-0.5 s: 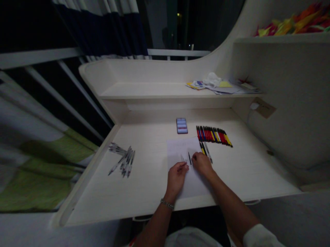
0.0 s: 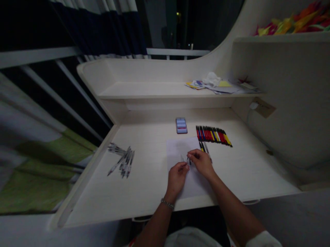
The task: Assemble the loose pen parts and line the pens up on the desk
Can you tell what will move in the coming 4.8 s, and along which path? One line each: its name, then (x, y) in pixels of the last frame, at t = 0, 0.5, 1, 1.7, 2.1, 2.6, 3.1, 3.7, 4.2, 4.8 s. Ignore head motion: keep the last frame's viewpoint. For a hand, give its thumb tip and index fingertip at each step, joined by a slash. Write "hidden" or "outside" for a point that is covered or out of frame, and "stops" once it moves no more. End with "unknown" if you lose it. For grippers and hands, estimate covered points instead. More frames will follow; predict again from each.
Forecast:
black ink refill: (190, 160) (190, 160) (190, 155) (191, 150) (184, 157) (180, 157) (179, 157) (188, 159) (186, 160) (180, 159)
left hand: (190, 166)/(189, 164) (189, 166)/(188, 164) (188, 166)/(187, 164) (189, 167)/(189, 164) (187, 167)/(186, 161) (183, 166)/(179, 160) (182, 166)/(179, 160) (190, 169)/(188, 162) (188, 168)/(186, 162) (185, 168)/(182, 162)
right hand: (189, 155)/(188, 155) (191, 156)/(190, 158) (192, 156)/(191, 158) (190, 150)/(190, 151) (184, 159)/(185, 162) (185, 158)/(183, 158) (184, 161)/(184, 160) (190, 147)/(189, 146) (186, 153)/(186, 151) (183, 160)/(183, 160)

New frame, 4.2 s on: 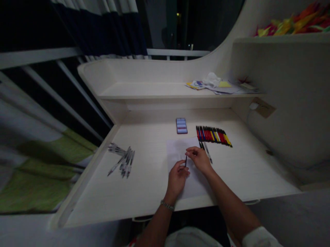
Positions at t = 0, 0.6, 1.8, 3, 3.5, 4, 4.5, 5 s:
grey pen barrel: hidden hidden (187, 152) (187, 166) stops
right hand: (186, 153)/(187, 151) (183, 160)/(183, 160) (188, 147)/(187, 146) (188, 156)/(187, 155) (187, 157)/(188, 155) (190, 152)/(187, 153) (187, 153)/(186, 154) (187, 152)/(184, 154)

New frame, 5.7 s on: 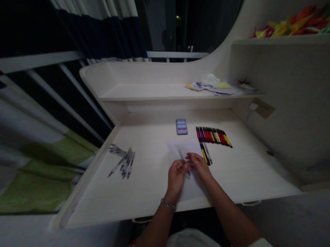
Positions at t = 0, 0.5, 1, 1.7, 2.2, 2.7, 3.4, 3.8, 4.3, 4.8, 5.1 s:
grey pen barrel: (184, 163) (196, 161) (205, 161) (204, 158) (195, 147) (195, 148) (198, 148) (204, 154) (201, 159) (209, 154) (212, 151)
left hand: (189, 165)/(186, 163) (192, 172)/(190, 167) (188, 174)/(188, 170) (185, 168)/(187, 164) (184, 168)/(187, 164) (183, 168)/(186, 165) (184, 168)/(187, 165) (183, 167)/(186, 164) (193, 162)/(191, 160) (201, 162)/(198, 155) (195, 168)/(195, 164)
right hand: (191, 155)/(188, 156) (206, 149)/(204, 151) (211, 147)/(210, 155) (211, 143)/(208, 149) (193, 144)/(194, 147) (187, 148)/(186, 150) (195, 142)/(193, 147) (212, 144)/(206, 152) (212, 153)/(205, 156) (213, 163)/(211, 158) (215, 158)/(213, 156)

